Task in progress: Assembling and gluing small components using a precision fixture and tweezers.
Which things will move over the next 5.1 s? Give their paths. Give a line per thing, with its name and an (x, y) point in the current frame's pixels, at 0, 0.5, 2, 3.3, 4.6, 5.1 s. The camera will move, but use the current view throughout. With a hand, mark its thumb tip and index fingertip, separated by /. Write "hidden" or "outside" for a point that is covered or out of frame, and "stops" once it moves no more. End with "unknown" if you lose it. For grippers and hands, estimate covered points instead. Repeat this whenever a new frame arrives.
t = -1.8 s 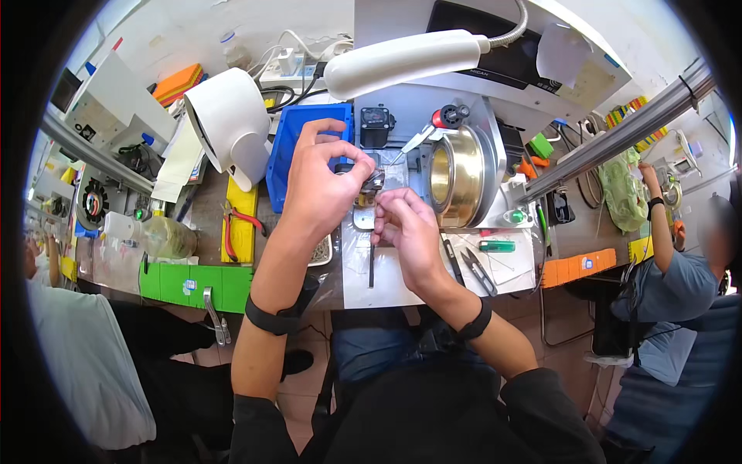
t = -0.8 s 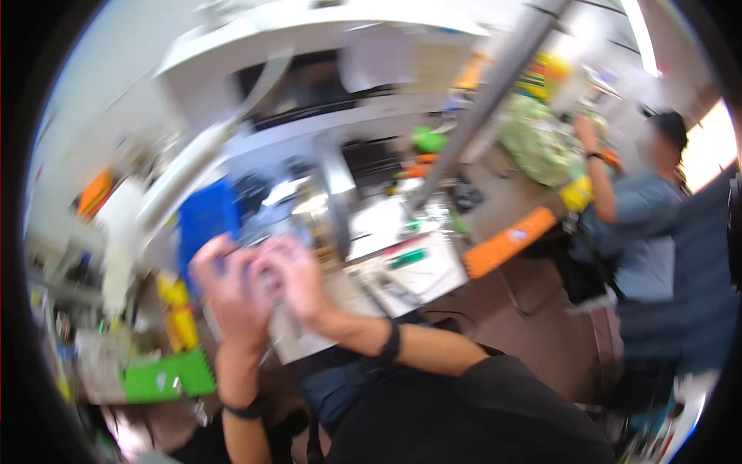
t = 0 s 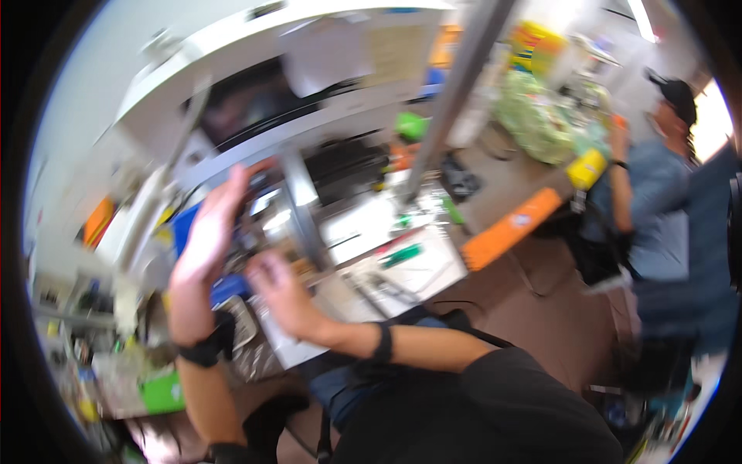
left hand: (236, 167)/(271, 167) (248, 170)/(282, 176) (241, 252)/(240, 243) (250, 279)/(259, 268) (246, 283)/(252, 273) (232, 273)/(233, 266)
right hand: (250, 267)/(250, 266) (261, 266)/(262, 268) (255, 239)/(255, 236) (281, 288)/(277, 287) (310, 302)/(295, 285) (302, 306)/(295, 290)

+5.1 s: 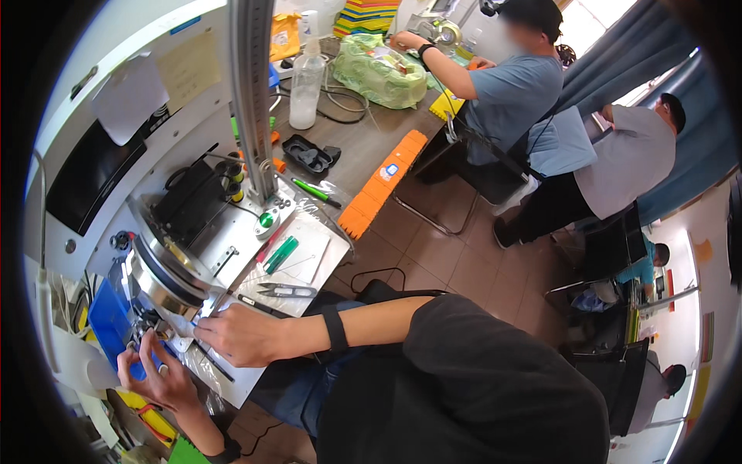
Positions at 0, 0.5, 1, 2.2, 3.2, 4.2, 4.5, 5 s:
thin blue-handled brush: hidden hidden hidden (202, 320) (227, 331) stops
left hand: (148, 342)/(143, 334) (147, 344)/(144, 335) (158, 351)/(154, 337) (163, 342)/(154, 333) (160, 339)/(152, 334) (160, 345)/(156, 331) (158, 337)/(150, 338) (154, 344)/(152, 341)
right hand: (218, 345)/(205, 332) (215, 344)/(212, 335) (227, 338)/(210, 337) (218, 320)/(193, 324) (289, 235)/(281, 219) (296, 238)/(276, 212) (299, 235)/(287, 210) (300, 232)/(292, 208)

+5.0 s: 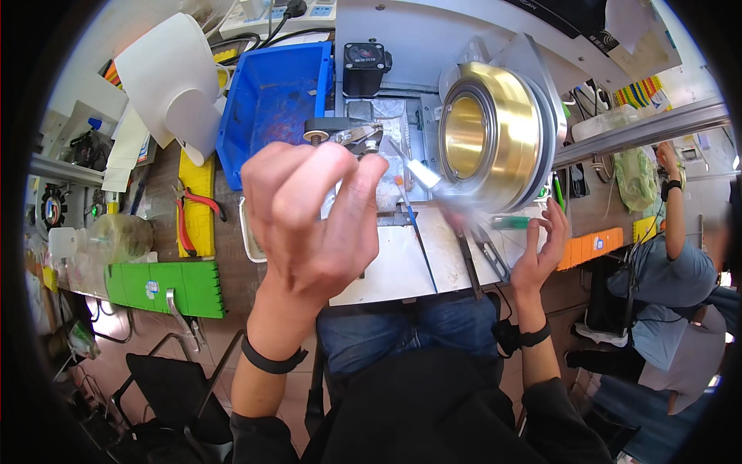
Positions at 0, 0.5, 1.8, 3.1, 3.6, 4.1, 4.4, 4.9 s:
left hand: (355, 169)/(379, 168) (337, 127)/(345, 119) (342, 136)/(375, 118) (340, 140)/(373, 120) (340, 142)/(370, 120) (332, 145)/(366, 120) (331, 144)/(365, 120) (337, 142)/(370, 120)

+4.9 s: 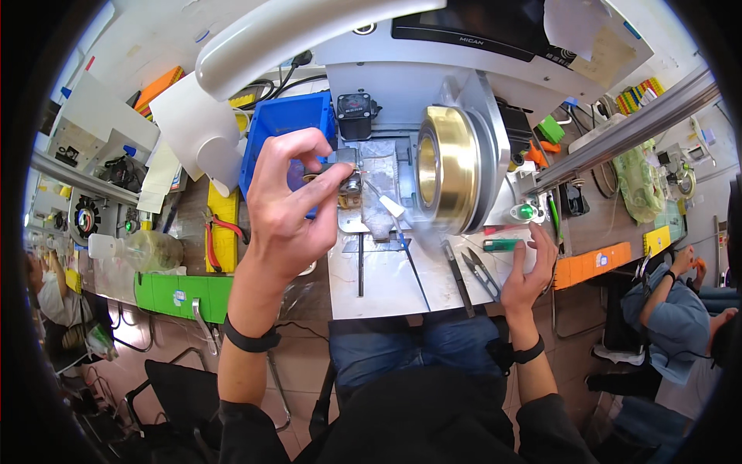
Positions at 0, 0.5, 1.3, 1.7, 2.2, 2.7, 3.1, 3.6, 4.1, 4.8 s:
left hand: (329, 182)/(349, 164) (330, 181)/(351, 165) (326, 184)/(348, 165) (327, 184)/(349, 164) (326, 196)/(341, 167) (338, 208)/(350, 173) (330, 205)/(356, 170) (325, 199)/(354, 168) (336, 184)/(334, 168) (358, 189)/(353, 181)
right hand: (523, 244)/(532, 225) (527, 244)/(536, 225) (526, 245)/(534, 226) (525, 245)/(534, 225) (524, 243)/(532, 224) (521, 242)/(529, 224) (521, 243)/(529, 224) (522, 243)/(529, 225) (532, 259)/(541, 240) (379, 170)/(361, 179)

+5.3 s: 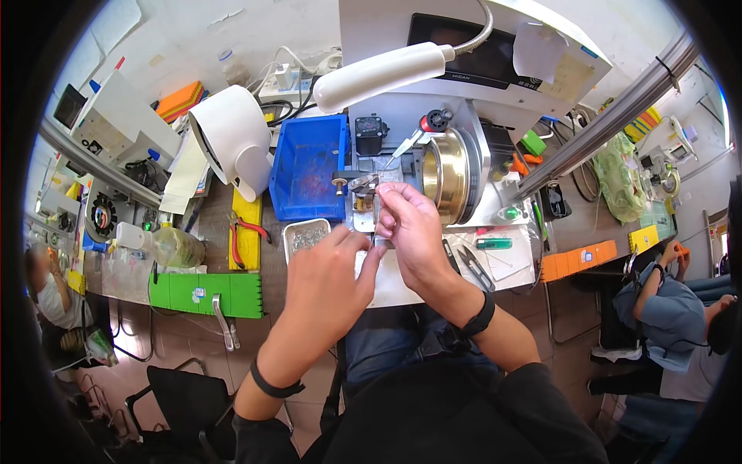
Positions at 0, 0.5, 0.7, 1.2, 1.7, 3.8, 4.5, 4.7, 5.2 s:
metal thread snips: (475, 268) (475, 268) (475, 268) (472, 261) hidden (461, 257) (467, 272) stops
left hand: (371, 250)/(364, 248) (370, 191)/(384, 178) (375, 186)/(380, 178) (363, 170)/(364, 165) (367, 161)/(367, 160) (311, 170)/(309, 152) (357, 212)/(345, 207) (370, 202)/(357, 205) (368, 196)/(360, 204)
right hand: (385, 187)/(378, 191) (391, 191)/(384, 197) (395, 205)/(385, 208) (476, 264)/(484, 256) (441, 270)/(437, 242) (461, 265)/(465, 250) (374, 253)/(361, 248) (389, 184)/(382, 186) (390, 172)/(385, 176)

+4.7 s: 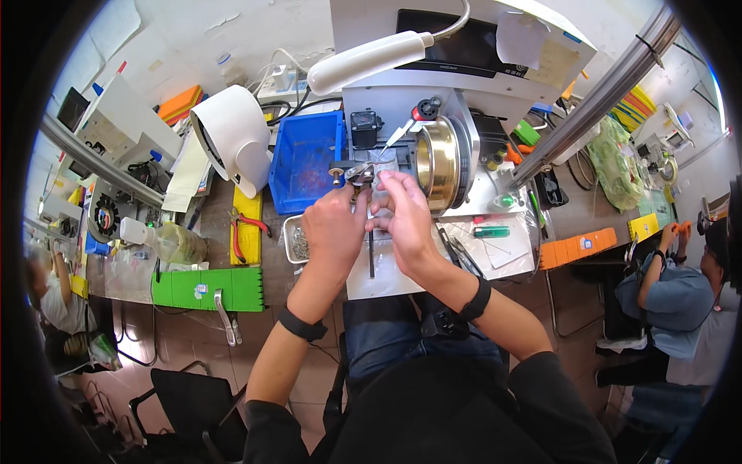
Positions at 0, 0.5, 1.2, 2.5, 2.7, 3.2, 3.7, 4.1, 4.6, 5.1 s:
left hand: (367, 193)/(354, 197) (364, 187)/(357, 196) (361, 173)/(359, 161) (371, 164)/(368, 157) (373, 162)/(370, 156) (372, 161)/(370, 155) (381, 193)/(381, 184) (393, 225)/(395, 219) (383, 225)/(380, 216) (381, 225)/(378, 218)
right hand: (384, 173)/(378, 176) (385, 162)/(380, 167) (384, 162)/(379, 166) (389, 161)/(383, 164) (391, 175)/(385, 176) (440, 104)/(449, 83) (439, 119)/(429, 93) (432, 116)/(424, 93) (633, 148)/(634, 144) (594, 105)/(605, 107)

